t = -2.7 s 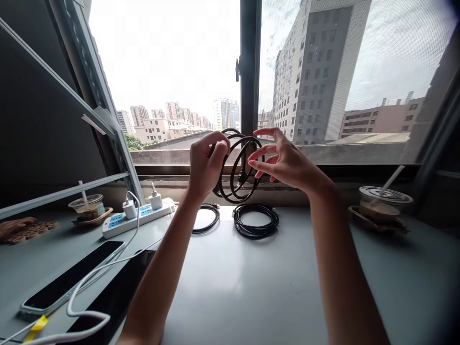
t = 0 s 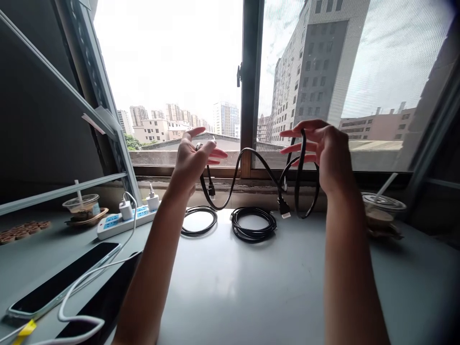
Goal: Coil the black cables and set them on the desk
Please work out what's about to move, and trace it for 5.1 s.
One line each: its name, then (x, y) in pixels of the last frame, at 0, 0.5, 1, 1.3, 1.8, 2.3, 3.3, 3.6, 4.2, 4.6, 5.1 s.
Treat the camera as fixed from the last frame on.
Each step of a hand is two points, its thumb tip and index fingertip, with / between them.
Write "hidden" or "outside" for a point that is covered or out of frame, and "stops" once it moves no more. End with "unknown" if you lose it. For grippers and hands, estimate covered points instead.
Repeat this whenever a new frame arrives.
thick black cable: (256, 172) (262, 179) (248, 184) (238, 184) (230, 192) (244, 185) (248, 170) (246, 173) (265, 170) (250, 172) (250, 174)
left hand: (218, 142)/(207, 129) (244, 165)/(234, 145) (230, 151)/(226, 143) (216, 141)/(212, 135) (215, 135)/(217, 138) (252, 155)/(241, 168) (221, 130)/(221, 148) (225, 137)/(223, 150) (216, 138)/(219, 141) (221, 134)/(223, 139) (237, 146)/(239, 146)
right hand: (311, 133)/(292, 133) (278, 134)/(274, 127) (269, 141)/(264, 139) (265, 158)/(257, 158) (250, 187)/(243, 176) (242, 147)/(228, 143) (267, 134)/(264, 140) (271, 127)/(271, 132) (337, 114)/(330, 139) (293, 141)/(297, 157) (280, 168)/(278, 161)

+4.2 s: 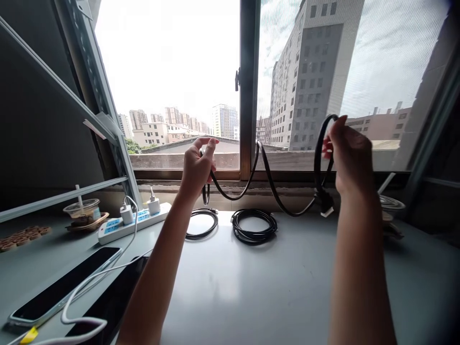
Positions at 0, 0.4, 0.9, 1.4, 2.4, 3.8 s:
thick black cable: (264, 172) (250, 174) (250, 176) (268, 180) (271, 177) (272, 170)
left hand: (217, 142)/(219, 144) (221, 138)/(223, 142) (237, 149)/(239, 150) (266, 171)/(267, 138) (234, 142)/(255, 161) (242, 158)/(242, 168)
right hand: (334, 117)/(328, 142) (292, 144)/(296, 159) (279, 170)/(277, 163) (279, 145)/(264, 159) (273, 153)/(266, 147) (291, 137)/(289, 127)

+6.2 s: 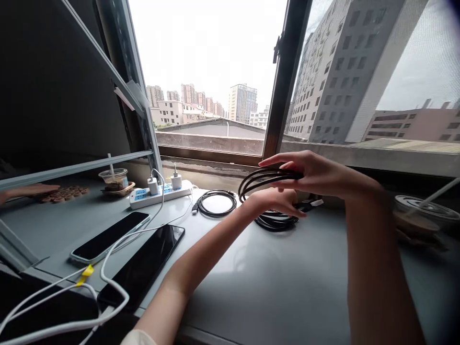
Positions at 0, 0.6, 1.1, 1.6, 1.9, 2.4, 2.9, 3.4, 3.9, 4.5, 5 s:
thick black cable: (272, 186) (315, 167) (303, 165) (285, 155) (294, 159) (284, 165) (305, 161) (318, 168) (293, 158) (299, 147) (297, 153)
left hand: (306, 218)/(284, 208) (305, 156)/(289, 172) (289, 147)/(274, 140) (269, 134)/(255, 153) (266, 137)/(255, 153) (264, 133)/(257, 147) (303, 137)/(269, 158) (296, 161)/(286, 172) (289, 173)/(288, 197) (272, 166)/(282, 159) (272, 149)/(267, 137)
right hand: (272, 185)/(259, 168) (319, 147)/(326, 141) (312, 136)/(310, 113) (299, 136)/(291, 146) (297, 140)/(291, 131) (306, 116)/(282, 116) (319, 112)/(310, 115) (302, 135)/(311, 126) (290, 130)/(289, 128) (331, 109)/(325, 100) (315, 117)/(312, 104)

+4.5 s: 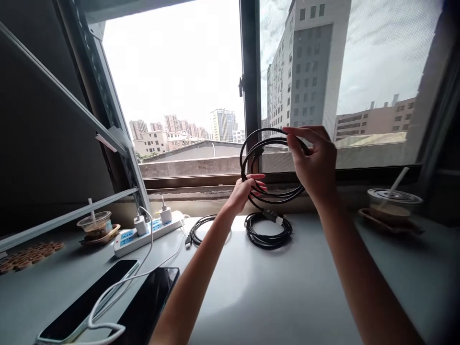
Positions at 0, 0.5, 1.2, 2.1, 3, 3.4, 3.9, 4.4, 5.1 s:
thick black cable: (275, 167) (270, 175) (268, 183) (265, 180) (283, 185) (262, 189) (265, 196) (270, 192) (271, 219)
left hand: (257, 186)/(265, 177) (250, 174)/(245, 164) (243, 155)/(249, 165) (261, 152)/(258, 170) (258, 157)/(264, 173) (251, 159)/(258, 171) (259, 166)/(259, 176) (258, 195)/(255, 204) (256, 217)/(254, 221)
right hand: (290, 136)/(284, 129) (279, 143)/(275, 132) (276, 148)/(269, 141) (272, 154)/(277, 165) (270, 158)/(273, 161) (260, 167)/(253, 158) (261, 167)/(263, 166) (275, 171)/(275, 171) (279, 219)/(281, 213)

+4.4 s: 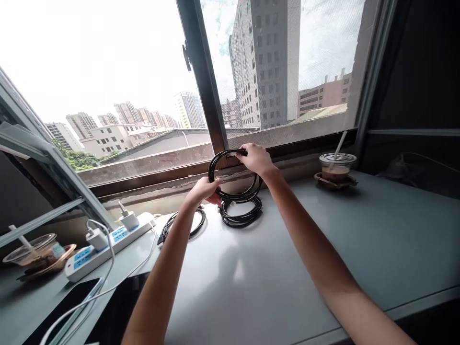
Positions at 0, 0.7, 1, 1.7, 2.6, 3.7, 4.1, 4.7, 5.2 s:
thick black cable: (236, 176) (240, 203) (240, 204) (241, 205) (241, 206) stops
left hand: (223, 182)/(222, 191) (228, 203)/(225, 207) (226, 204)/(226, 206) (246, 204)/(236, 194) (237, 202)/(232, 192) (205, 213)/(201, 213) (209, 217)/(209, 211) (212, 213)/(211, 210) (210, 214)/(210, 216)
right hand: (236, 155)/(237, 154) (249, 200)/(252, 194) unknown

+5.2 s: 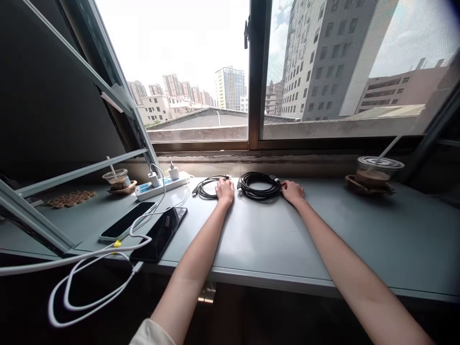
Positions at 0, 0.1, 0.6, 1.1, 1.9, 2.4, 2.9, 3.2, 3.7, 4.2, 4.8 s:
thin black cable: (212, 188) (212, 188) (213, 189) (210, 156) (263, 131) (296, 123) (283, 137) (276, 123) (265, 143) (270, 149) (292, 134)
left hand: (232, 183)/(231, 185) (233, 183)/(232, 186) (235, 188)/(230, 188) (217, 146)/(216, 146) (261, 110)/(276, 115) (232, 113)/(241, 110) (201, 101)/(213, 122) (202, 86)/(209, 120) (254, 98)/(256, 130) (255, 104)/(254, 125) (285, 127)/(267, 103)
right hand: (281, 187)/(283, 187) (281, 187)/(283, 187) (280, 186)/(283, 186) (284, 154)/(283, 155) (285, 93)/(280, 108) (403, 63)/(374, 57) (387, 57)/(366, 60) (358, 71)/(347, 64) (256, 120)/(253, 125) (273, 135)/(269, 122) (293, 108)/(295, 87)

